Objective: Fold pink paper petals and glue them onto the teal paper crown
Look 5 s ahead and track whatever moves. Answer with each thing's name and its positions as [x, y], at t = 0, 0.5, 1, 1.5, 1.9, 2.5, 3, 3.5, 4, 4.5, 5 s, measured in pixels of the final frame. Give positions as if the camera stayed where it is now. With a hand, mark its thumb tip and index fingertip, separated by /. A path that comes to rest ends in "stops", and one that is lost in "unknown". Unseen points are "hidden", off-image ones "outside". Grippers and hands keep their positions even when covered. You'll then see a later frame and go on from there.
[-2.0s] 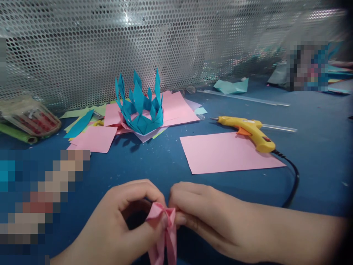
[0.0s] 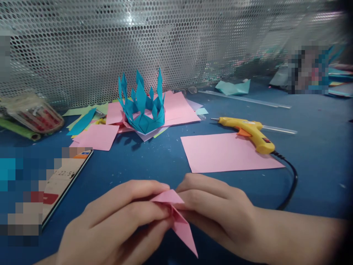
folded pink paper petal: [174, 213] [167, 211] [174, 216] [169, 213] [168, 217] [157, 188] [163, 203] [174, 210] [176, 210] [175, 217] [164, 199]
left hand: [184, 211]/[191, 217] [174, 208]/[188, 217] [180, 204]/[190, 216] [173, 199]/[179, 215] [183, 206]/[178, 228] [188, 202]/[192, 200] [194, 192]/[193, 178] [177, 204]/[196, 211] [186, 206]/[193, 207] [204, 210]/[194, 200] [190, 196]/[188, 180]
right hand: [201, 215]/[190, 218] [197, 215]/[190, 221] [194, 210]/[197, 225] [193, 209]/[190, 224] [194, 212]/[191, 229] [196, 209]/[196, 189] [196, 191]/[193, 193] [194, 203]/[192, 205] [193, 201]/[195, 207] [203, 214]/[197, 218] [195, 195]/[186, 197]

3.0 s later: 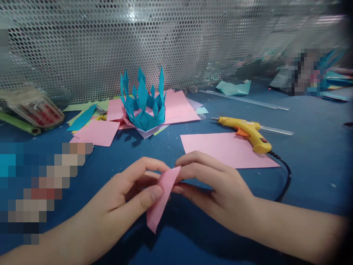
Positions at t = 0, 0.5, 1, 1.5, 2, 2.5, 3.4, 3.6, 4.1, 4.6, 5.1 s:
folded pink paper petal: [163, 195] [173, 202] [175, 202] [175, 208] [164, 192] [165, 193] [166, 190] [165, 192] [165, 189] [167, 198] [167, 199]
left hand: [193, 185]/[192, 173] [177, 197]/[194, 203] [185, 199]/[192, 200] [202, 202]/[192, 194] [189, 190]/[187, 175] [180, 188]/[185, 174] [181, 188]/[182, 194] [182, 188]/[183, 198] [184, 188]/[186, 194] [180, 194]/[172, 203] [174, 185]/[169, 171]
right hand: [195, 185]/[192, 187] [192, 196]/[191, 198] [192, 194]/[193, 199] [201, 206]/[195, 209] [194, 189]/[185, 191] [190, 218]/[190, 198] [197, 193]/[192, 201] [198, 194]/[192, 202] [193, 195]/[188, 202] [192, 203]/[189, 207] [183, 185]/[184, 185]

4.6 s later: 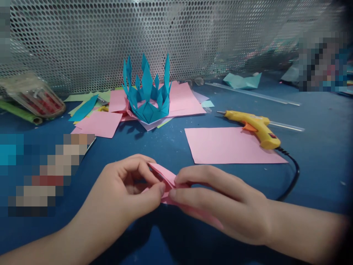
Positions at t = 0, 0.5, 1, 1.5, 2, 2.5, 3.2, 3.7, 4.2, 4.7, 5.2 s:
folded pink paper petal: [172, 188] [171, 190] [178, 186] [183, 183] [173, 198] [166, 215] [173, 196] [178, 201] [178, 191] [175, 193] [171, 189]
left hand: [185, 186]/[177, 194] [179, 176]/[174, 162] [174, 153]/[177, 149] [192, 175]/[201, 176] [190, 179]/[186, 190] [187, 183]/[181, 213] [197, 182]/[193, 180] [190, 188]/[184, 193] [199, 189]/[180, 155] [199, 200]/[195, 198] [191, 194]/[201, 203]
right hand: [198, 194]/[194, 198] [189, 177]/[188, 176] [190, 179]/[196, 176] [194, 175]/[201, 171] [186, 190]/[198, 194] [189, 202]/[205, 225] [193, 180]/[195, 169] [189, 196]/[186, 182] [192, 185]/[188, 161] [197, 185]/[202, 187] [197, 198]/[190, 187]

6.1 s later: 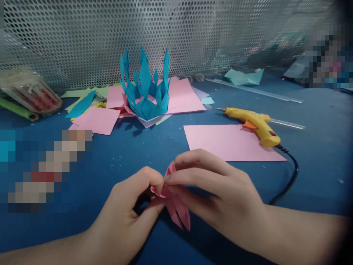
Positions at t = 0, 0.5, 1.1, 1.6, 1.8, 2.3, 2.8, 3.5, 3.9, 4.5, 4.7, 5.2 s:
folded pink paper petal: [172, 195] [171, 195] [172, 212] [167, 196] [166, 186] [167, 183] [168, 183] [173, 182] [174, 188] [172, 194] [171, 194] [160, 204]
left hand: [179, 193]/[183, 204] [176, 191]/[179, 199] [177, 200]/[190, 217] [177, 191]/[180, 181] [177, 187]/[174, 167] [178, 179]/[174, 160] [176, 190]/[179, 154] [181, 185]/[181, 142] [179, 184]/[173, 136] [188, 181]/[186, 179] [185, 184]/[182, 190] [194, 175]/[187, 186]
right hand: [195, 183]/[187, 188] [198, 187]/[187, 191] [205, 202]/[187, 201] [209, 205]/[183, 199] [205, 199]/[182, 189] [197, 190]/[184, 189] [198, 182]/[189, 186] [194, 182]/[191, 192] [200, 176]/[201, 168] [187, 179]/[191, 192] [187, 181]/[191, 195] [182, 194]/[186, 205]

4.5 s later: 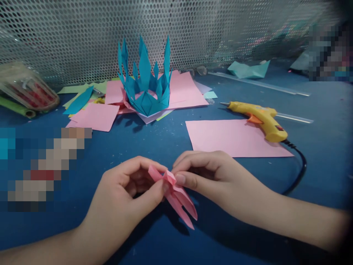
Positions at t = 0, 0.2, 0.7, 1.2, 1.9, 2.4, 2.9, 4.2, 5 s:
folded pink paper petal: [174, 192] [173, 193] [162, 203] [166, 194] [168, 206] [169, 210] [176, 206] [168, 210] [172, 183]
left hand: [190, 179]/[188, 176] [188, 182]/[185, 188] [197, 172]/[189, 184] [196, 175]/[188, 189] [192, 193]/[189, 206] [196, 192]/[191, 204] [202, 204]/[196, 204] [198, 195]/[195, 231] [199, 183]/[199, 193]
right hand: [189, 177]/[194, 190] [189, 178]/[193, 193] [184, 192]/[188, 204] [190, 179]/[201, 197] [190, 196]/[201, 213] [193, 191]/[202, 211] [197, 188]/[209, 199] [180, 197]/[201, 202] [199, 163]/[217, 188]

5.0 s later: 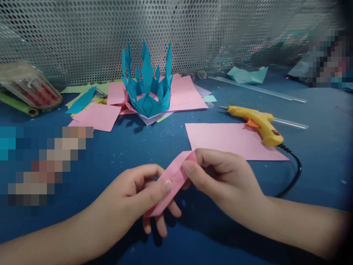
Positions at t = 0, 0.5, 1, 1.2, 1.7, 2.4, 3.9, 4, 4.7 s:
folded pink paper petal: [172, 182] [156, 179] [168, 185] [167, 181] [170, 183] [164, 181] [172, 182] [173, 182] [166, 174]
left hand: [198, 182]/[198, 193] [189, 191]/[188, 189] [186, 176]/[178, 173] [183, 175]/[176, 169] [174, 181]/[184, 190] [168, 189]/[185, 202] [183, 198]/[185, 200] [183, 196]/[184, 199] [184, 175]/[169, 159]
right hand: [198, 164]/[215, 188] [195, 179]/[185, 185] [189, 183]/[183, 172] [189, 178]/[183, 157] [192, 180]/[185, 180] [195, 178]/[186, 178] [200, 180]/[198, 190] [198, 182]/[196, 189] [197, 180]/[187, 182]

